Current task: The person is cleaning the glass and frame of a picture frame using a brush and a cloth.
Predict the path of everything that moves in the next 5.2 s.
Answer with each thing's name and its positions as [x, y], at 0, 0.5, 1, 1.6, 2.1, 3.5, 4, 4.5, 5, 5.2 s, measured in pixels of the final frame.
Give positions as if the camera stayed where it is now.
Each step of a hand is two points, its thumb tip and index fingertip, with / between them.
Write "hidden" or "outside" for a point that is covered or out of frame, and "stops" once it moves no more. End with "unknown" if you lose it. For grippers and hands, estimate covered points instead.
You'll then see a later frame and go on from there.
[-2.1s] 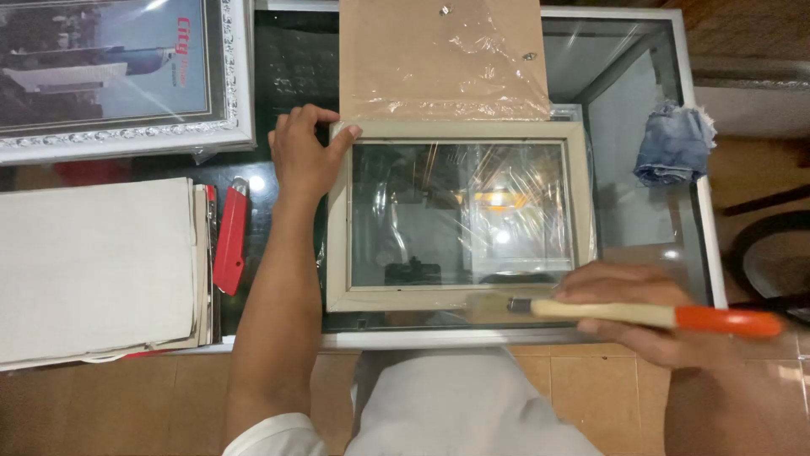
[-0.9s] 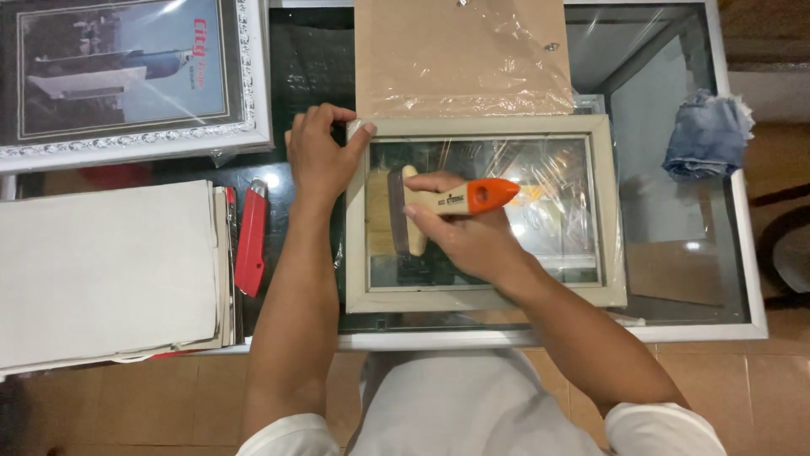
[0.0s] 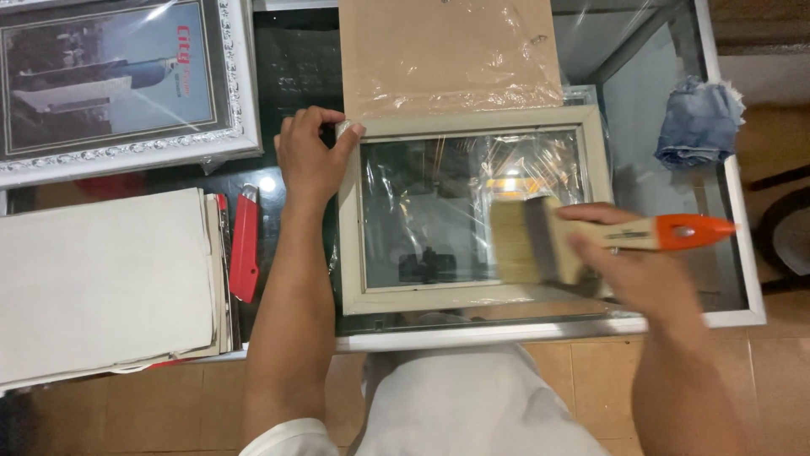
paintbrush with orange-tipped wooden handle: [592, 238] [589, 128] [573, 192] [508, 175] [475, 268] [563, 175] [637, 218] [440, 243] [547, 184] [451, 178]
right hand: [575, 241]/[560, 217] [581, 143]/[578, 113] [558, 204]/[549, 179] [505, 185]/[489, 154] [476, 288]/[451, 255] [552, 171]/[552, 142] [625, 225]/[620, 196] [434, 255]/[421, 225] [519, 184]/[529, 147] [437, 190]/[438, 161]

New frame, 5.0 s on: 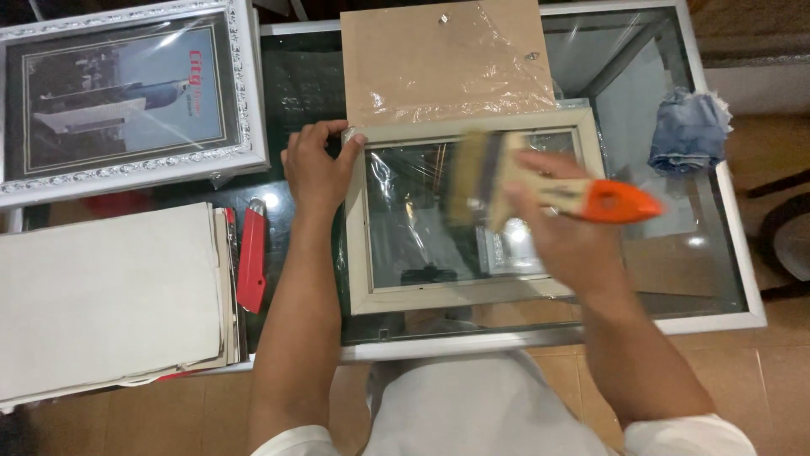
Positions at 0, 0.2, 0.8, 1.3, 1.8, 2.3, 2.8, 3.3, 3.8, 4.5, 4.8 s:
paintbrush with orange-tipped wooden handle: [538, 190] [448, 186] [425, 133] [710, 99] [609, 135] [631, 125] [545, 288] [484, 313] [432, 286] [616, 195] [592, 159]
right hand: [512, 190]/[520, 155] [434, 198]/[435, 170] [409, 143]/[409, 110] [730, 89]/[739, 73] [620, 134]/[613, 112] [634, 125]/[635, 102] [557, 313]/[525, 294] [489, 321]/[470, 322] [422, 307]/[416, 292] [630, 213]/[608, 200] [604, 159]/[601, 147]

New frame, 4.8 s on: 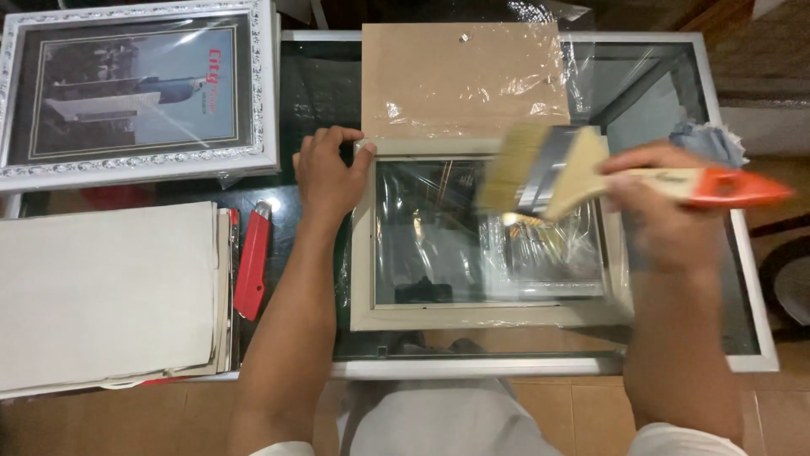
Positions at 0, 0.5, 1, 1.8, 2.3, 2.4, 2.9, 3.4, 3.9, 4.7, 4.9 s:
paintbrush with orange-tipped wooden handle: [607, 177] [691, 173] [593, 176] [687, 143] [662, 266] [662, 197] [622, 281] [531, 267] [492, 232] [420, 309] [513, 299]
right hand: [619, 178]/[617, 166] [715, 160]/[708, 153] [594, 174]/[591, 165] [732, 121]/[726, 123] [664, 254]/[673, 265] [678, 167]/[681, 183] [607, 279]/[621, 297] [531, 282]/[528, 275] [482, 239]/[494, 231] [410, 323]/[417, 313] [514, 312]/[508, 305]

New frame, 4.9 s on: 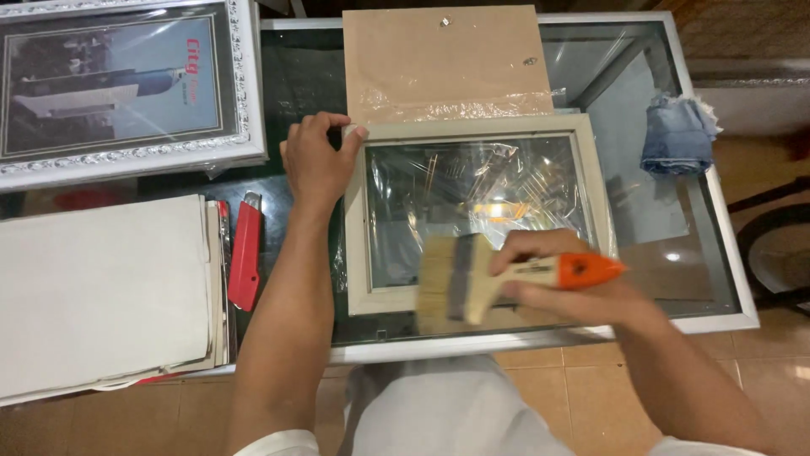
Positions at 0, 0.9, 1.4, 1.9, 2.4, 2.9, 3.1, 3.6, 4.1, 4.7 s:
paintbrush with orange-tipped wooden handle: [504, 277] [623, 193] [430, 177] [589, 143] [654, 136] [554, 232] [554, 219] [597, 71] [530, 102] [466, 85]
cream picture frame with glass pane: [476, 210] [480, 208] [475, 215] [477, 219] [477, 221] [500, 215] [500, 215] [487, 213] stops
left hand: [358, 135]/[346, 127] [354, 129]/[345, 128] [350, 132]/[346, 131] [347, 134]/[349, 130] [346, 135]/[346, 135] [541, 270]/[529, 235] [554, 255]/[549, 230] [597, 105]/[576, 91] [519, 115]/[503, 118] [489, 102]/[467, 89]
right hand: [505, 289]/[499, 284] [626, 190]/[619, 181] [426, 184]/[420, 166] [580, 151]/[574, 133] [660, 134]/[653, 129] [564, 240]/[544, 213] [641, 111]/[606, 105] [609, 112]/[582, 110] [563, 133]/[554, 122] [562, 134]/[548, 122]

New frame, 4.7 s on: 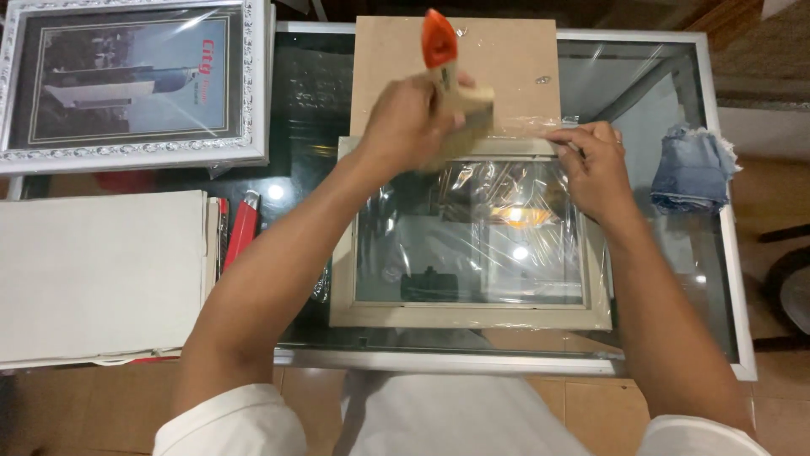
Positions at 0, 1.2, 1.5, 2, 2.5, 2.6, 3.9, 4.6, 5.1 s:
paintbrush with orange-tipped wooden handle: [449, 99] [358, 87] [371, 156] [358, 344] [417, 292] [452, 273] [273, 231] [548, 177] [282, 170]
cream picture frame with glass pane: [468, 229] [470, 228] [470, 228] [471, 230] [464, 229] [462, 230] [471, 231] [468, 232] [442, 229]
left hand: [470, 118]/[451, 103] [380, 108]/[359, 106] [368, 159]/[383, 148] [366, 355]/[381, 309] [434, 313]/[434, 267] [463, 295]/[463, 243] [303, 246]/[300, 213] [557, 191]/[563, 154] [300, 186]/[303, 157]
right hand: [561, 151]/[546, 138] [552, 155]/[547, 137] [553, 155]/[547, 138] [553, 157]/[548, 142] [566, 145]/[551, 137] [576, 137]/[557, 129] [570, 156]/[559, 141] [622, 132]/[589, 114] [576, 154]/[567, 127]

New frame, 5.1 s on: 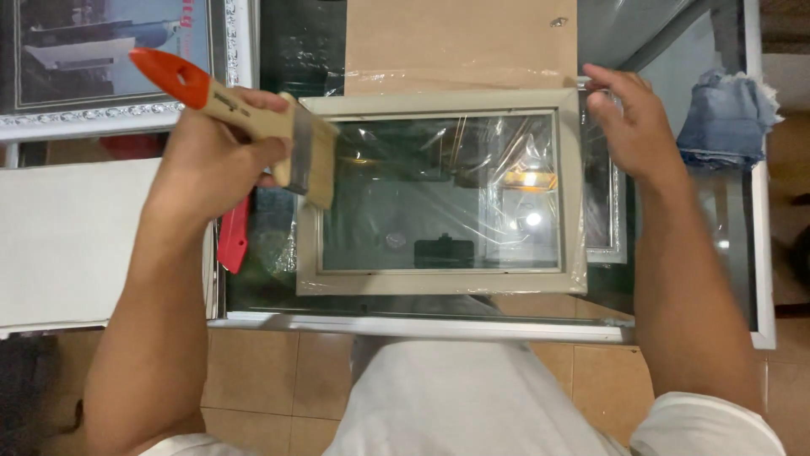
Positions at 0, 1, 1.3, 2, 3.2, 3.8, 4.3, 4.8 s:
paintbrush with orange-tipped wooden handle: [259, 127] [513, 90] [253, 76] [579, 180] [515, 228] [371, 239] [433, 103] [464, 24]
cream picture frame with glass pane: [440, 191] [486, 202] stops
left hand: [280, 144]/[282, 111] [523, 106]/[530, 62] [279, 96]/[275, 56] [581, 199]/[601, 161] [515, 247]/[536, 210] [372, 264]/[393, 237] [441, 126]/[454, 107] [461, 47]/[473, 12]
right hand: [595, 105]/[586, 72] [608, 109]/[606, 96] [601, 113]/[603, 99] [601, 109]/[601, 98] [597, 112]/[597, 96] [601, 111]/[600, 97] stops

